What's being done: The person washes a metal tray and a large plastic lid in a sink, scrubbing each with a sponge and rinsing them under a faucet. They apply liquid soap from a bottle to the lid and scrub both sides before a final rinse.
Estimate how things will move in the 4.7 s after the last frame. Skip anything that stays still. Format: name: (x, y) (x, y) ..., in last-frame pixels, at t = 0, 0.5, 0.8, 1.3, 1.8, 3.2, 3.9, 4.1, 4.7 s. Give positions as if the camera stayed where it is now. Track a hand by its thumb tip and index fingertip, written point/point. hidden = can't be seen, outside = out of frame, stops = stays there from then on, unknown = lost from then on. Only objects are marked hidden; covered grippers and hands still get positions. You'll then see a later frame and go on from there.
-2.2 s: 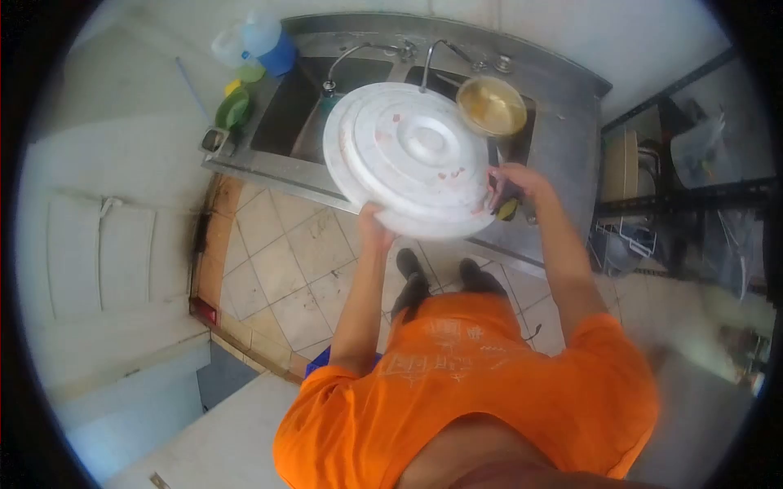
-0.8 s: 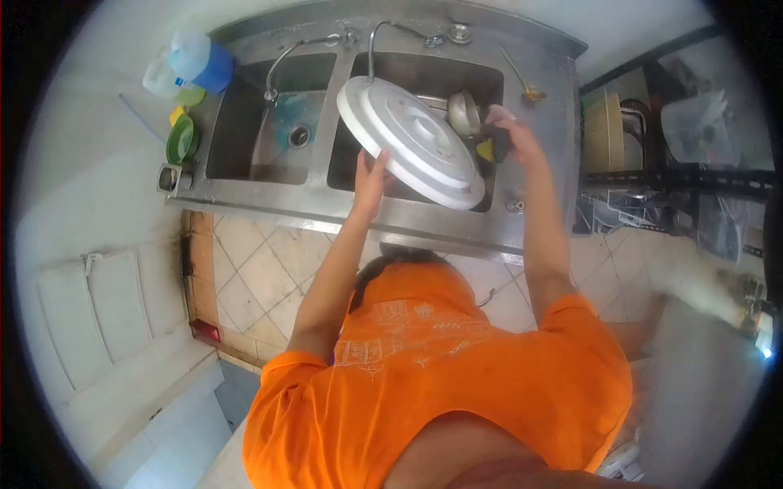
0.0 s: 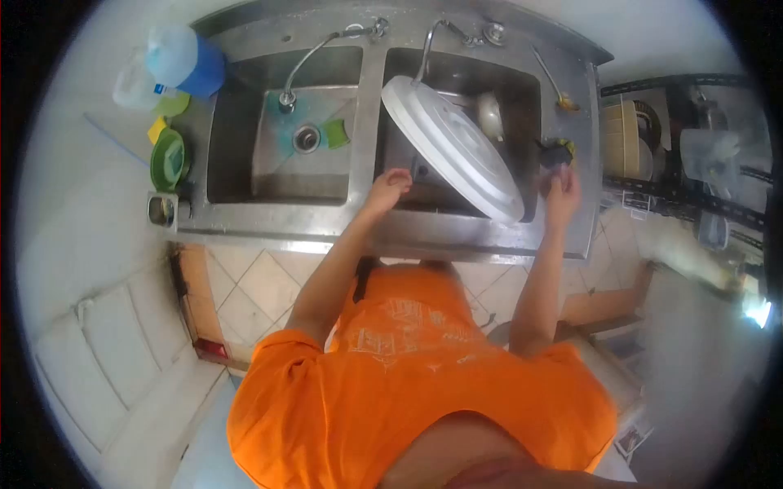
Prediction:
large round white plastic lid: (453, 148) (442, 140) (442, 134) (446, 130) (468, 114) (453, 139) (458, 136) stops
rectangular metal tray with black feet: (425, 177) (425, 177) (429, 174) (436, 170) (443, 166) (251, 188) (234, 175) (235, 168) (278, 107)
left hand: (404, 174)/(408, 168) (419, 169)/(414, 174) (427, 172)/(422, 176) (432, 171)/(427, 174) (429, 177)/(428, 179) (228, 222)/(241, 216) (213, 214)/(219, 203) (217, 213)/(225, 203) (262, 134)/(261, 133)
right hand: (554, 171)/(557, 166) (476, 166)/(493, 163) (454, 182)/(468, 164) (469, 178)/(464, 151) (523, 135)/(520, 115) (423, 120)/(425, 103) (296, 132)/(303, 131) (292, 120)/(291, 105) (358, 117)/(364, 114)

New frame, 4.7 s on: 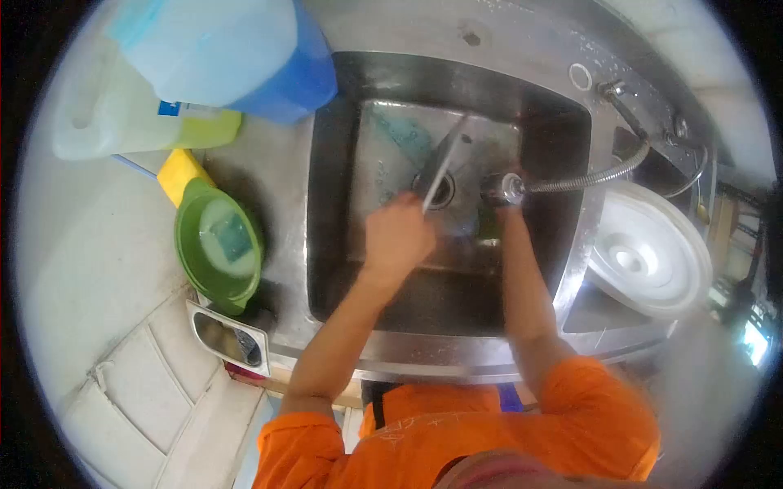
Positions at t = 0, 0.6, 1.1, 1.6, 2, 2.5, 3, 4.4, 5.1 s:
rectangular metal tray with black feet: (443, 165) (428, 169) (421, 168) (425, 171) stops
dark scouring pad: hidden (466, 164) (431, 170) (439, 173) (437, 175) (440, 160) (453, 153) hidden hidden
left hand: (422, 220)/(415, 212) (440, 223)/(446, 187) (423, 193)/(414, 166) (445, 187)/(424, 161) (392, 166)/(362, 155) (384, 183)/(361, 173) (375, 191)/(364, 191) (387, 179)/(372, 189) (382, 183)/(365, 187)
right hand: (505, 169)/(508, 163) (458, 167)/(469, 141) (434, 182)/(431, 159) (632, 74)/(634, 75) (638, 124)/(638, 124) (427, 180)/(429, 169) (447, 149)/(454, 146) (440, 227)/(438, 205) (422, 224)/(422, 202)

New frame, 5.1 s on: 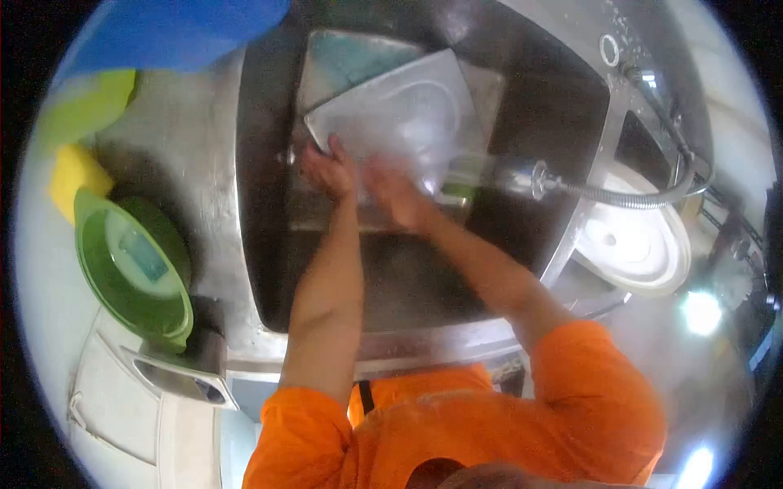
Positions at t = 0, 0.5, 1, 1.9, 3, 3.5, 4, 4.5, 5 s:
rectangular metal tray with black feet: (391, 125) (393, 124) (392, 125) (389, 143) (404, 148) (399, 149) (404, 148) (379, 137) (378, 142)
left hand: (333, 135)/(310, 140) (331, 136)/(313, 133) (328, 136)/(314, 135) (327, 138)/(305, 127) (328, 142)/(325, 150) (338, 139)/(330, 151) (339, 140)/(327, 147) (373, 177)/(374, 142) (385, 172)/(385, 128)
right hand: (382, 185)/(381, 157) (395, 137)/(399, 109) (441, 147)/(470, 135) (426, 96)/(439, 80) (377, 116)/(372, 90) (437, 96)/(447, 79) (445, 104)/(459, 84) (358, 111)/(356, 93) (446, 141)/(456, 122)

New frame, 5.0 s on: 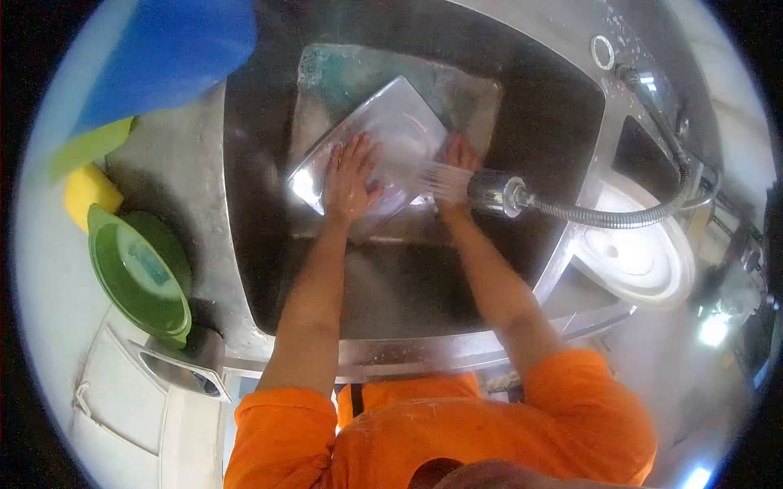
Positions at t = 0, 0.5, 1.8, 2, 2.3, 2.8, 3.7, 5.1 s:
rectangular metal tray with black feet: (373, 154) (354, 146) (380, 129) (387, 132) (390, 133) (392, 133) (402, 133) (373, 129)
left hand: (381, 183)/(379, 140) (371, 158)/(342, 139) (335, 145)/(312, 127) (347, 134)/(341, 145) (343, 127)/(347, 136) (346, 126)/(357, 139) (360, 131)/(368, 145) (358, 140)/(338, 115)
right hand: (441, 151)/(451, 132) (382, 100)/(394, 69) (367, 175)/(357, 150) (407, 149)/(420, 118) (350, 169)/(356, 138) (349, 201)/(339, 177) (375, 215)/(359, 200) (411, 164)/(414, 151)

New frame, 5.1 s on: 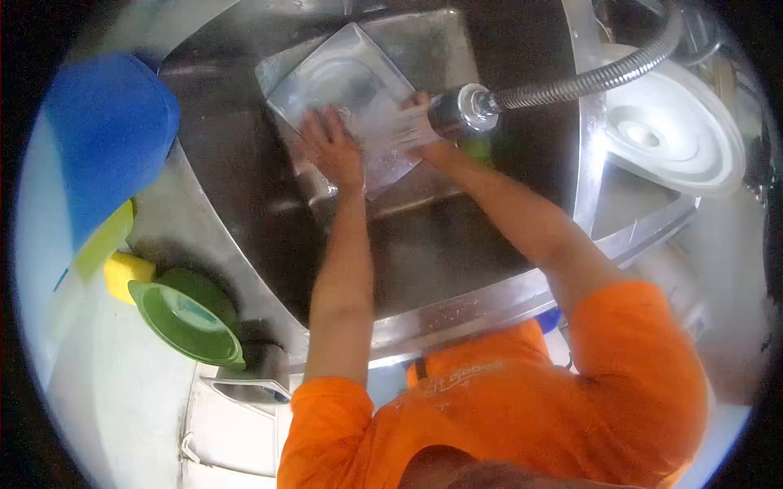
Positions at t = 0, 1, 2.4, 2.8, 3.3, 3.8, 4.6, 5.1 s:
left hand: (341, 124)/(310, 112) (361, 123)/(326, 102) (341, 121)/(326, 105) (344, 122)/(328, 106) (330, 124)/(323, 111) (353, 83)/(378, 87) (444, 64)/(430, 51) (382, 102)/(357, 102)
right hand: (405, 123)/(402, 110) (354, 41)/(349, 23) (367, 171)/(366, 158) (401, 168)/(386, 144) (338, 129)/(334, 114) (360, 92)/(366, 86) (386, 203)/(358, 181) (402, 86)/(409, 73)

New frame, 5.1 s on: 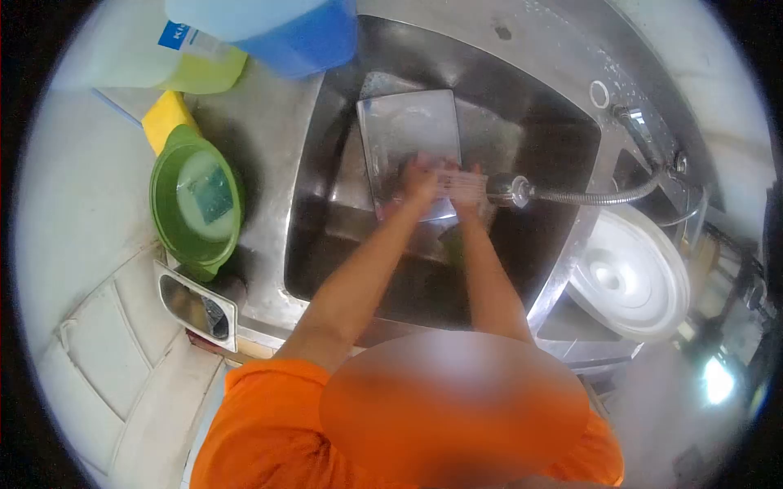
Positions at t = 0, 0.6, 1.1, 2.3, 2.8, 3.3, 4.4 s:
rectangular metal tray with black feet: (411, 149) (428, 174) (450, 192) (454, 175) (442, 182) (406, 155) (413, 160)
left hand: (441, 161)/(422, 149) (387, 175)/(391, 184) (402, 189)/(400, 191) (448, 188)/(457, 166) (401, 270)/(405, 246) (430, 194)/(431, 196) (404, 182)/(403, 184)
right hand: (456, 159)/(464, 154) (470, 180)/(469, 173) (500, 201)/(496, 195) (488, 189)/(477, 201) (483, 184)/(478, 195) (447, 135)/(464, 144) (457, 195)/(463, 185)

